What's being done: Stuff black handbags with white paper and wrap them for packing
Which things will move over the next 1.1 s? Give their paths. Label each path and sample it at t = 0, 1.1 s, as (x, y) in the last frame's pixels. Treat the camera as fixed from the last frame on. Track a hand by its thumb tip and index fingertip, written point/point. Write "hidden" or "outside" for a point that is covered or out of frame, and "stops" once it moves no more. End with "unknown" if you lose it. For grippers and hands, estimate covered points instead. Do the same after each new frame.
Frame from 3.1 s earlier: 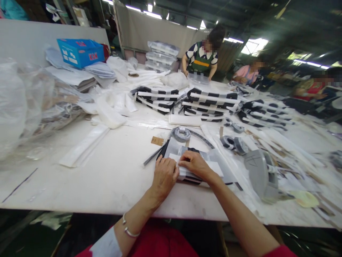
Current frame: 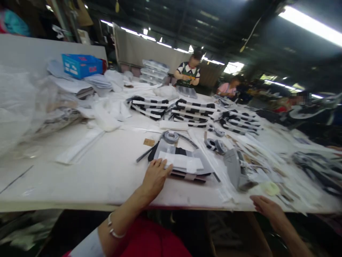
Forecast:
right hand: (248, 185)/(252, 196) (170, 165)/(170, 161)

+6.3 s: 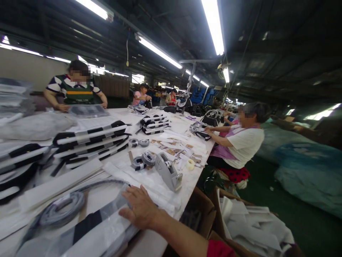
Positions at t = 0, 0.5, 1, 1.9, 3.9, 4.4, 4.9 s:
plastic-wrapped black handbag: (88, 232) outside (87, 254) outside outside outside outside
right hand: (119, 215)/(121, 194) (108, 222)/(110, 197) (117, 225)/(115, 205) (137, 211)/(138, 216) outside unknown

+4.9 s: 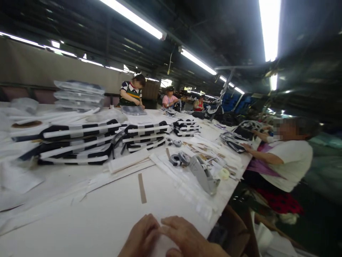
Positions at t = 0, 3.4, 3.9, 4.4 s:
black handbag with gold clasp: hidden hidden (142, 234) (152, 222)

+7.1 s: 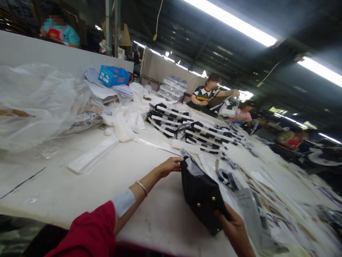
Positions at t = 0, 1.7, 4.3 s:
black handbag with gold clasp: (203, 194) (181, 184) (193, 199)
left hand: (183, 169)/(187, 167) (173, 208)/(181, 210) (63, 71)/(61, 74)
right hand: (215, 210)/(211, 199) (189, 184)/(186, 173) (152, 170)/(150, 175)

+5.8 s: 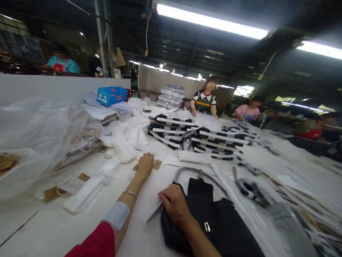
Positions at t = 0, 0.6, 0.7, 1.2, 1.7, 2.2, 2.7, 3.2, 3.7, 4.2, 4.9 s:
brown and white hang tag: (156, 165) (165, 168) (171, 174) (177, 176) (176, 175) (179, 181) (183, 178) (184, 179) (185, 193) (186, 188) (184, 192)
left hand: (152, 158)/(154, 159) (172, 159)/(171, 161) (178, 163)/(176, 165) (185, 164)/(182, 166) (184, 162)/(181, 164) (186, 165)/(184, 167) (188, 183)/(192, 175) (181, 186)/(187, 184) (182, 181)/(188, 177) (184, 188)/(189, 186) (187, 179)/(190, 176)
right hand: (161, 194)/(159, 198) (178, 180)/(178, 176) (181, 178)/(184, 172) (187, 177)/(183, 171) (177, 181)/(181, 177) (188, 176)/(185, 178) (192, 178)/(189, 181) (196, 178)/(193, 182) (197, 180)/(195, 182) (198, 180)/(197, 183) (195, 181)/(194, 182)

